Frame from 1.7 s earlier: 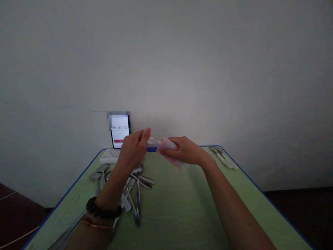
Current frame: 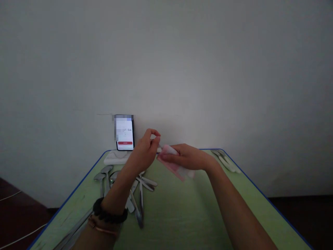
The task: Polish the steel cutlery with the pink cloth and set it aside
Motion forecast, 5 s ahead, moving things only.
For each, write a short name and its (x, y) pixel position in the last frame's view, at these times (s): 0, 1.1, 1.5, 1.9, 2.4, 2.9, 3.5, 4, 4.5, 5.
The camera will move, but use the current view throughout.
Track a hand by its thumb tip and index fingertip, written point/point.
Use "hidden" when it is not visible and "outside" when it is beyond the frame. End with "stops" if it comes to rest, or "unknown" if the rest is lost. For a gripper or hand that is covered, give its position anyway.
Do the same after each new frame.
left hand: (158, 137)/(159, 136) (161, 140)/(164, 144) (163, 140)/(165, 143) (165, 147)/(157, 162) (167, 146)/(159, 161) stops

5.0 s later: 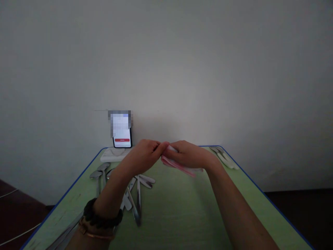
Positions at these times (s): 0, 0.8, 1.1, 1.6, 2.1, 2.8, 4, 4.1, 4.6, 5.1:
pink and white cloth: (174, 162) (174, 162) (174, 162) (176, 162) (176, 166) (176, 164) (184, 163) (184, 162) (186, 163) (183, 159)
steel fork with white handle: hidden hidden hidden hidden hidden hidden hidden (167, 152) (170, 149) (162, 142)
left hand: (169, 144)/(160, 160) (168, 144)/(159, 160) (169, 144)/(160, 160) (169, 144)/(161, 160) (169, 144)/(161, 161) (170, 144)/(162, 160) (174, 147)/(166, 161) (170, 145)/(163, 159) (164, 135)/(155, 151) (158, 128)/(151, 146)
right hand: (161, 151)/(165, 159) (161, 151)/(165, 160) (161, 151)/(166, 160) (162, 152)/(167, 159) (162, 152)/(167, 160) (161, 152)/(167, 159) (168, 158)/(173, 163) (172, 157)/(177, 163) (176, 157)/(175, 165) (171, 153)/(170, 158)

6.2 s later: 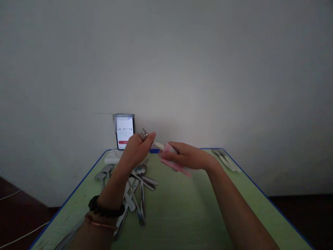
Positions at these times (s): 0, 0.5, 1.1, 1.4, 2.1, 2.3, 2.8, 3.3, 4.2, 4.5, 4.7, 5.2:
pink and white cloth: (173, 160) (177, 158) (179, 133) (174, 141) (175, 140) (172, 136) (175, 135) (175, 144) (177, 130) (177, 132) (176, 132) (171, 138)
steel fork with white handle: (159, 145) (153, 136) (156, 128) (161, 134) (167, 142) (165, 144) (168, 144) (164, 146) (170, 142) (168, 144) (166, 144) (167, 147)
left hand: (155, 133)/(148, 147) (162, 135)/(163, 136) (161, 131)/(160, 138) (167, 138)/(162, 144) (168, 145)/(166, 154) (168, 147)/(166, 153) (172, 149)/(170, 159) (168, 148)/(157, 165) (177, 140)/(171, 157) (176, 143)/(169, 159) (174, 144)/(167, 160) (168, 152)/(168, 162)
right hand: (162, 155)/(168, 159) (166, 148)/(172, 155) (191, 124)/(180, 127) (186, 134)/(178, 132) (186, 129)/(175, 128) (178, 126)/(172, 129) (177, 125)/(169, 133) (173, 139)/(167, 143) (179, 120)/(167, 135) (175, 123)/(170, 135) (174, 125)/(171, 134) (176, 130)/(166, 137)

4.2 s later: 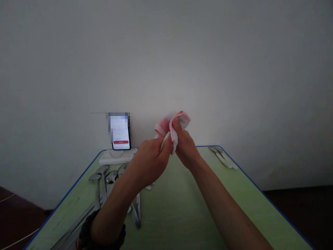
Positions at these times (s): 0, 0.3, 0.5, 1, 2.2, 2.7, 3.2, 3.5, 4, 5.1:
pink and white cloth: (172, 127) (172, 129) (171, 129) (167, 136) (172, 130) (170, 131) (167, 132) (176, 129) (166, 129) (170, 130)
steel fork with white handle: (165, 140) (163, 142) (161, 142) (162, 145) (163, 140) (167, 134) (162, 142) (169, 143) (164, 139) (160, 140)
left hand: (172, 138)/(166, 156) (171, 141)/(164, 158) (169, 142)/(162, 159) (163, 151)/(164, 161) (167, 139)/(158, 158) (165, 139)/(168, 149) (167, 143)/(164, 156) (169, 152)/(165, 162) (167, 146)/(162, 154) (168, 138)/(162, 153)
right hand: (173, 117)/(162, 133) (169, 120)/(165, 132) (169, 121)/(166, 132) (172, 127)/(161, 135) (175, 118)/(163, 129) unknown

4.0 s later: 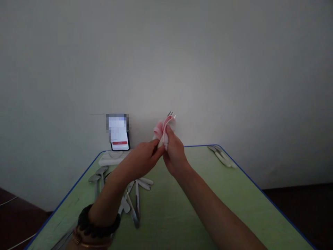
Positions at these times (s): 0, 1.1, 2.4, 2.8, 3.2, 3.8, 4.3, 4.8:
left hand: (165, 147)/(160, 154) (165, 139)/(160, 154) (165, 145)/(158, 158) stops
right hand: (167, 125)/(161, 124) (169, 126)/(165, 129) (167, 123)/(160, 131) stops

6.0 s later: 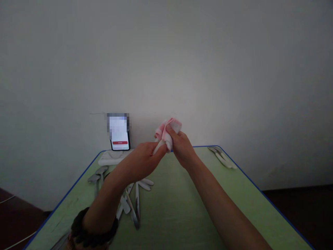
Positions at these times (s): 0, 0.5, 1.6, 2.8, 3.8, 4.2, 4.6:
steel fork with white handle: (159, 144) (160, 144) (160, 145) (160, 146) (165, 149) (163, 150) (161, 150)
left hand: (167, 147)/(160, 159) (167, 147)/(161, 160) (168, 147)/(161, 159) (167, 149)/(159, 162) (170, 154)/(164, 162) (166, 161)/(158, 168) (168, 149)/(165, 156)
right hand: (167, 124)/(160, 132) (167, 124)/(160, 131) (167, 124)/(161, 132) (167, 127)/(171, 142) (169, 127)/(165, 130) (171, 127)/(168, 134) (170, 127)/(171, 141)

